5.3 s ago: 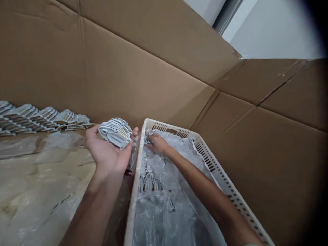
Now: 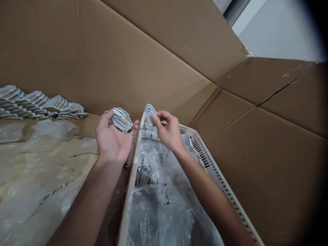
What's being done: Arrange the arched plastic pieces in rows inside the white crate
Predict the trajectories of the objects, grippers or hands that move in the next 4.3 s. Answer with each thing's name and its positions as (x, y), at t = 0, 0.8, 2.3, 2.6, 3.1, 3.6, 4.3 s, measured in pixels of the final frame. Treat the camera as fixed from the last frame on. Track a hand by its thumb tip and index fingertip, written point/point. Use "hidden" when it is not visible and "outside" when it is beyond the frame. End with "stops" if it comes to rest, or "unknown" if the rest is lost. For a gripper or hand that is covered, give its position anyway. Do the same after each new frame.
white arched plastic piece: (150, 115) (165, 137) stops
left hand: (111, 109)/(116, 113) (108, 113)/(111, 116) (113, 112)/(113, 114) (117, 113)/(118, 116) stops
right hand: (151, 116)/(152, 121) (166, 135)/(167, 136) (172, 140)/(172, 141) (170, 139)/(172, 145) (172, 140)/(172, 143) (172, 142)/(173, 142) (169, 141)/(171, 145)

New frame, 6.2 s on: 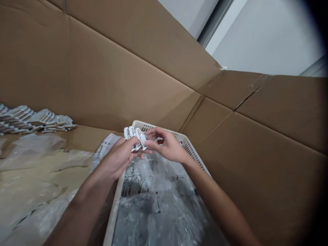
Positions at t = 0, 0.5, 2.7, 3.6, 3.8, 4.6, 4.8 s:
stack of white arched plastic pieces: (134, 138) (124, 130) (123, 133) (126, 132) (126, 132) (132, 140) (138, 140)
white arched plastic piece: (142, 138) (181, 138) (179, 144) (178, 146) (179, 146) (175, 146) hidden
left hand: (145, 140)/(148, 138) (137, 135)/(137, 135) (136, 137)/(140, 138) unknown
right hand: (146, 141)/(147, 135) (176, 142)/(183, 143) (181, 151)/(178, 150) (178, 154)/(177, 151) (178, 153)/(176, 150) (174, 148)/(173, 146) (152, 139)/(151, 141)

